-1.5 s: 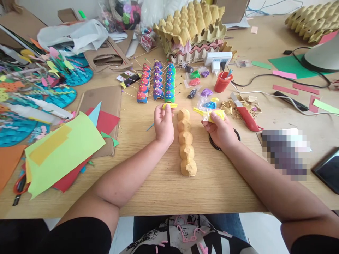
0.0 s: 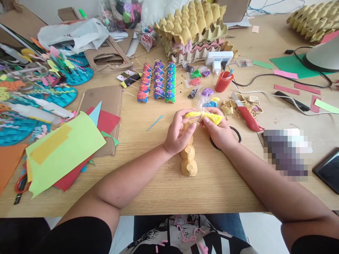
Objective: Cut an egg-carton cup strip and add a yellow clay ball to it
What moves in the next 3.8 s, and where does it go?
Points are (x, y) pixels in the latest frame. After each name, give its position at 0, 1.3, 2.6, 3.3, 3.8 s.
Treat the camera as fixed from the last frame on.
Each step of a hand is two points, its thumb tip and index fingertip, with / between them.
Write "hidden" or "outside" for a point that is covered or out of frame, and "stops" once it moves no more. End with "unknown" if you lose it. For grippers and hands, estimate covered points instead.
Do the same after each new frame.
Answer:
small piece of yellow clay: (192, 114) (188, 110) (193, 112) (194, 111) (200, 107)
left hand: (194, 127)/(192, 111) (196, 124)/(187, 108) (195, 124)/(190, 110) (197, 126)/(193, 109) (202, 131)/(200, 107)
right hand: (203, 118)/(203, 111) (205, 118)/(200, 113) (201, 121)/(201, 113) (203, 120)/(202, 114) (201, 121)/(204, 119)

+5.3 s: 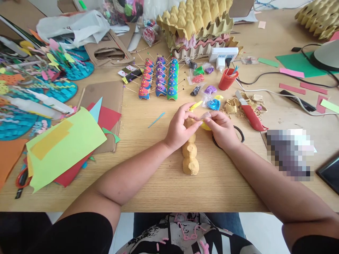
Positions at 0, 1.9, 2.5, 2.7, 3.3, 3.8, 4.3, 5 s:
small piece of yellow clay: (196, 105) (190, 103) (188, 108) (190, 112) (197, 115) (198, 113) (198, 113) (197, 119)
clear bag of yellow clay: (207, 123) (202, 116) (206, 125) (217, 115) stops
clear bag of purple clay: (210, 90) hidden (205, 74) stops
left hand: (200, 121)/(195, 104) (195, 115)/(186, 102) (176, 105)/(187, 106) (173, 104)/(188, 111) (186, 111)/(198, 115) (199, 118)/(199, 108) (196, 114)/(194, 110) (194, 112)/(187, 125)

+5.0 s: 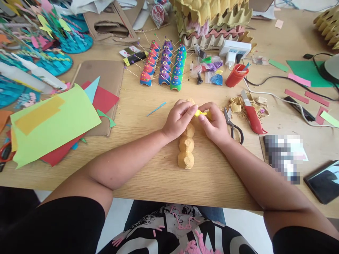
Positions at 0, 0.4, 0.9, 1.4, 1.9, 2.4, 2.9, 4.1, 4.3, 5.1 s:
left hand: (198, 105)/(188, 117) (193, 103)/(193, 113) (196, 105)/(193, 114) (197, 105)/(190, 119) (199, 107)/(188, 125) (197, 104)/(189, 125) (197, 107)/(190, 127) (195, 105)/(195, 115) (197, 106)/(195, 115) (200, 109)/(197, 116)
right hand: (198, 115)/(199, 116) (203, 109)/(201, 117) (202, 113)/(199, 116) (201, 111)/(200, 122) (203, 113)/(206, 128) (200, 117)/(197, 124) (196, 118)/(200, 124) (207, 108)/(204, 122) (206, 109)/(203, 122) (204, 110)/(201, 122)

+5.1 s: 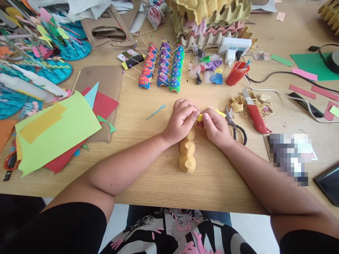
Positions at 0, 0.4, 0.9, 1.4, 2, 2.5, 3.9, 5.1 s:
small piece of yellow clay: (200, 117) (203, 112) (201, 116) (201, 116) (203, 113) (200, 115) (200, 109) (199, 109)
plain tan egg-carton cup strip: (188, 141) (188, 141) (188, 141) (188, 141) (188, 141) (188, 137) (194, 111) (194, 110)
left hand: (200, 111)/(197, 118) (198, 112)/(200, 113) (200, 111)/(197, 119) (201, 112)/(196, 118) (198, 110)/(195, 116) (184, 100)/(187, 102) (192, 103)/(193, 103) (196, 105)/(194, 111)
right hand: (204, 113)/(202, 124) (207, 109)/(206, 122) (203, 113)/(203, 124) (204, 111)/(204, 125) (199, 113)/(201, 119) (201, 115)/(200, 121) (200, 109)/(199, 114) (201, 109)/(202, 117)

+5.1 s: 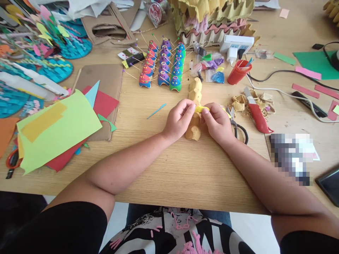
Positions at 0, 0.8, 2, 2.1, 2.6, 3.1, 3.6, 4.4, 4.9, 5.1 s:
plain tan egg-carton cup strip: (195, 109) (196, 102) stops
left hand: (197, 104)/(195, 110) (197, 103)/(195, 106) (199, 107)/(195, 115) (199, 107)/(195, 115) (198, 104)/(197, 111) (199, 105)/(196, 112) (198, 105)/(195, 112) (200, 107)/(191, 118) stops

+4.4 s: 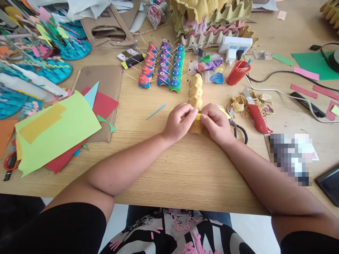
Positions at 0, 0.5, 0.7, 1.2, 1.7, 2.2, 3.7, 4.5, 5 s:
small piece of yellow clay: (199, 116) (198, 115) (198, 113) (199, 112) (198, 110) (198, 109) (200, 111) stops
plain tan egg-carton cup strip: (196, 102) (196, 102) (196, 102) (196, 102) (196, 102) (198, 93) stops
left hand: (199, 108)/(191, 119) (199, 106)/(191, 118) (198, 106)/(190, 118) (199, 106)/(192, 117) (197, 106)/(194, 114) (195, 106)/(195, 109) (195, 110)/(194, 111) stops
right hand: (198, 113)/(203, 122) (199, 112)/(203, 120) (201, 111)/(204, 120) (200, 111)/(203, 119) (200, 109)/(202, 117) (200, 108)/(201, 116) (195, 113)/(196, 107) (195, 112)/(195, 110) (196, 113)/(196, 110)

